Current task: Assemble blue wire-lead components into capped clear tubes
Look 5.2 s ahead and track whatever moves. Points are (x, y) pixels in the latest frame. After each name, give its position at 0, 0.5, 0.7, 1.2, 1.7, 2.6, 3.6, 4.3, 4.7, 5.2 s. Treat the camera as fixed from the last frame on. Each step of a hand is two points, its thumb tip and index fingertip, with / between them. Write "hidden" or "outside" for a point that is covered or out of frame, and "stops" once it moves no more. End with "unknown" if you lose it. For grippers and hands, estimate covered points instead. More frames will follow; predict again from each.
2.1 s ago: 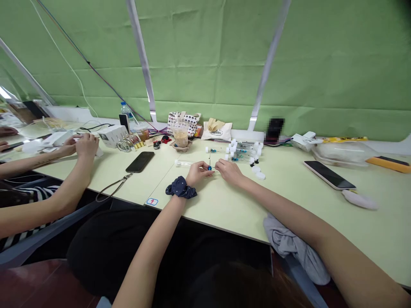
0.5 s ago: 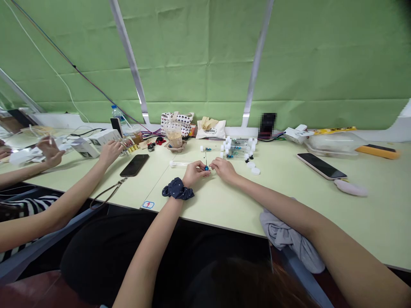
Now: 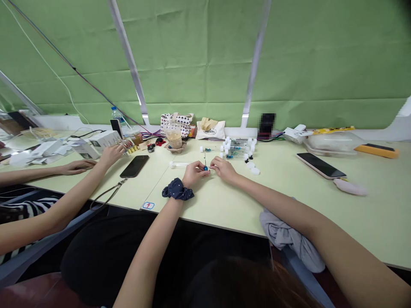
blue wire-lead component: (205, 168) (205, 167) (205, 167) (205, 168) (204, 166) (197, 163) (195, 162) (202, 164) stops
small black fitting: (247, 161) (247, 161) (247, 161) (247, 161) (247, 161) (247, 161) hidden (212, 164) (209, 167) (209, 168)
left hand: (211, 173)/(204, 170) (211, 173)/(204, 170) (211, 172)/(204, 170) (211, 172)/(204, 170) (209, 171)/(204, 168) (202, 163)/(198, 162) (199, 161)/(196, 161) (204, 167)/(202, 163) (205, 169)/(203, 166) (205, 169)/(202, 167)
right hand: (211, 167)/(211, 169) (211, 166)/(211, 169) (212, 167)/(212, 168) (211, 167)/(212, 169) (212, 163)/(209, 165) (213, 170)/(215, 172) (247, 161)/(250, 156) (209, 169)/(215, 165) (207, 172)/(212, 169) (206, 173)/(211, 170)

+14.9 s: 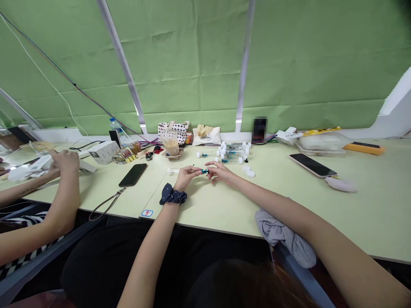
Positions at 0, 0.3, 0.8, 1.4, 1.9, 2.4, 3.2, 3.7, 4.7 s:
blue wire-lead component: (204, 171) (204, 172) (204, 172) (204, 172) (204, 172) (204, 172) (204, 172) (203, 172) (207, 183)
small black fitting: (207, 172) (207, 172) (208, 172) (207, 172) (207, 172) (207, 173) (207, 173) (206, 173) (208, 185)
left hand: (202, 173)/(201, 170) (202, 173)/(201, 171) (202, 173)/(201, 171) (202, 173)/(201, 171) (202, 173)/(201, 171) (202, 173)/(201, 171) (203, 173)/(201, 171) (202, 173)/(201, 171) (209, 182)/(207, 182)
right hand: (207, 168)/(206, 166) (207, 169)/(206, 166) (207, 167)/(206, 166) (206, 167)/(206, 167) (206, 167)/(206, 168) (206, 167)/(206, 167) (206, 169)/(206, 167) (206, 170)/(206, 168) (201, 176)/(201, 172)

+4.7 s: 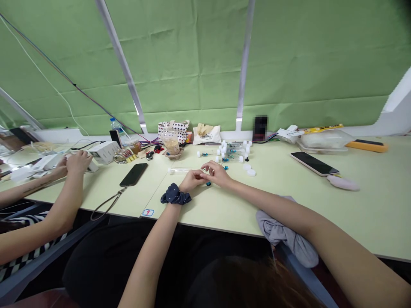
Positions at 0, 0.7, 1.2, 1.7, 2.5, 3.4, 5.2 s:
blue wire-lead component: (208, 182) (207, 177) (209, 165) (202, 168) (201, 169) (200, 171) (193, 172)
small black fitting: (209, 184) (207, 180) (206, 167) (198, 170) (198, 169) (197, 172) (190, 172)
clear tube: (177, 170) (190, 171) (198, 171) (202, 168) (202, 168) (201, 170) (196, 168)
left hand: (209, 181)/(208, 181) (188, 174)/(189, 167) (201, 172)/(201, 166) (203, 171)/(201, 165) (203, 172)/(202, 165) (202, 172)/(201, 166) (195, 174)/(198, 162)
right hand: (201, 175)/(201, 171) (209, 163)/(208, 167) (221, 152)/(218, 157) (213, 158)/(211, 164) (211, 164)/(216, 166) (209, 167)/(209, 168) (220, 170)/(218, 167)

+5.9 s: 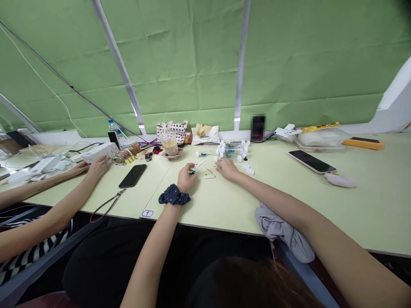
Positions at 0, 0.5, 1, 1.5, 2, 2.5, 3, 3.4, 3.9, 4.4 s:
clear tube: (196, 169) (198, 170) (199, 171) (201, 171) (201, 171) (197, 164) (199, 165) (201, 164) (203, 169) (204, 172)
white tube cap: (246, 167) (246, 167) (246, 167) (246, 167) (246, 167) (246, 167) (230, 160) (216, 153) (212, 162) (214, 166)
left hand: (194, 175)/(196, 166) (195, 177)/(198, 168) (196, 177)/(199, 168) (199, 177)/(203, 168) (201, 176)/(203, 167) (201, 171)/(197, 163) (201, 171)/(197, 163) (202, 171)/(201, 163) (205, 173)/(206, 166) (206, 177)/(208, 172)
right hand: (217, 168)/(216, 167) (216, 172)/(217, 173) (216, 167)/(217, 168) (211, 163)/(212, 166) (210, 163)/(212, 161) (222, 154)/(225, 155) (230, 162)/(233, 159) (214, 153)/(220, 153) (209, 160)/(211, 161) (207, 163)/(210, 169)

